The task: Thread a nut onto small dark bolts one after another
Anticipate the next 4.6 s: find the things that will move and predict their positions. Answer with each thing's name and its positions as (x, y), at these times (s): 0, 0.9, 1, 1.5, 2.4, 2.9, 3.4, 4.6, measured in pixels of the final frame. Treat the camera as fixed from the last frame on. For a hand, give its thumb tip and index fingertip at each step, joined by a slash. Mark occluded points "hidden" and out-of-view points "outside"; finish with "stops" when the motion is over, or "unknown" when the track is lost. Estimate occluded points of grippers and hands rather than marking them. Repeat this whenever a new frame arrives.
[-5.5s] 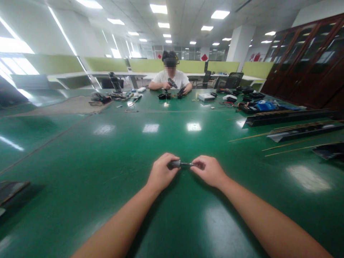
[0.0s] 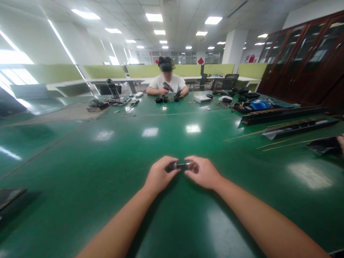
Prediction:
small metal nut: (190, 166) (186, 168) (187, 168) (185, 169) (185, 169) (184, 170) (185, 170) (187, 167)
left hand: (178, 170)/(178, 162) (181, 171)/(183, 166) (181, 171)/(183, 166) (181, 172)/(183, 167) (182, 172)/(183, 167) (181, 173)/(183, 167) (181, 172)/(183, 167) (178, 170)/(181, 164)
right hand: (187, 173)/(184, 161) (186, 173)/(183, 168) (186, 173)/(183, 168) (185, 173)/(183, 170) (186, 173)/(183, 171) (186, 173)/(184, 171) (187, 173)/(184, 171) (188, 170)/(187, 169)

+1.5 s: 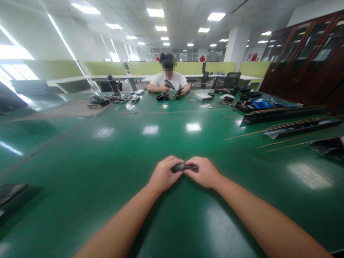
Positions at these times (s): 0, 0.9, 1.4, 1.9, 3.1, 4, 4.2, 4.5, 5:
dark bolt with a cylindrical metal collar: (180, 167) (180, 168) (179, 168) (179, 168) (177, 166) (176, 164) (175, 164) (174, 164) (173, 161)
small metal nut: (186, 167) (186, 167) (186, 168) (186, 168) (188, 165) (189, 164) (190, 164) (190, 164) (192, 161)
left hand: (182, 170)/(185, 165) (183, 170)/(185, 165) (182, 170)/(184, 165) (182, 170)/(184, 165) (179, 168)/(182, 162) (178, 167)/(181, 161) (178, 166)/(180, 160) (177, 166)/(179, 160) (177, 164)/(176, 157)
right hand: (186, 171)/(184, 168) (187, 171)/(185, 169) (187, 171)/(185, 169) (188, 171)/(185, 169) (189, 168)/(188, 167) (190, 167)/(189, 166) stops

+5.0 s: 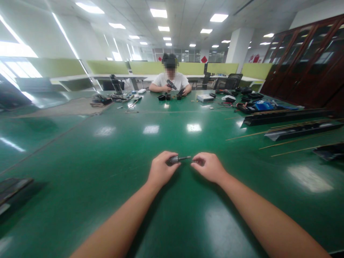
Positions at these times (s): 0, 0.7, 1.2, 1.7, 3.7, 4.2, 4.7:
dark bolt with a cylindrical metal collar: (175, 160) (131, 169) (90, 201) outside hidden hidden (178, 160)
left hand: (178, 163)/(178, 156) (140, 175)/(133, 167) unknown
right hand: (193, 164)/(193, 163) (194, 166)/(193, 164) (193, 166)/(193, 164) (192, 167)/(192, 165) (186, 178)/(187, 173) (188, 176)/(188, 173) (193, 159)/(193, 164)

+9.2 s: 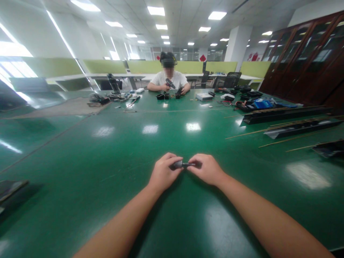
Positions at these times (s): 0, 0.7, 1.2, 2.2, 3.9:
dark bolt with a cylindrical metal collar: (178, 164) (177, 163) (177, 164) (175, 161) outside
left hand: (181, 167)/(184, 160) (180, 166)/(183, 159) (180, 166)/(182, 159) (178, 164)/(180, 157) (153, 187)/(156, 178)

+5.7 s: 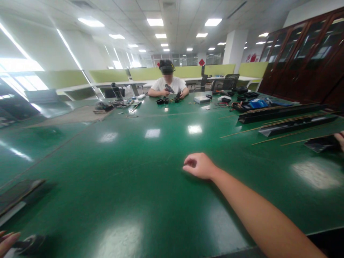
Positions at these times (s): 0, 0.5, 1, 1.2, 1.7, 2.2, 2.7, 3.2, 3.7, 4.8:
dark bolt with a cylindrical metal collar: (30, 244) (77, 200) (103, 176) (153, 154) (170, 159) (172, 161) (174, 162) stops
right hand: (185, 168)/(185, 166) (185, 169)/(185, 167) (185, 168)/(185, 167) (186, 167)/(185, 165) (187, 165)/(184, 160) (184, 166)/(182, 158) (183, 165)/(180, 162) (181, 166)/(180, 163) stops

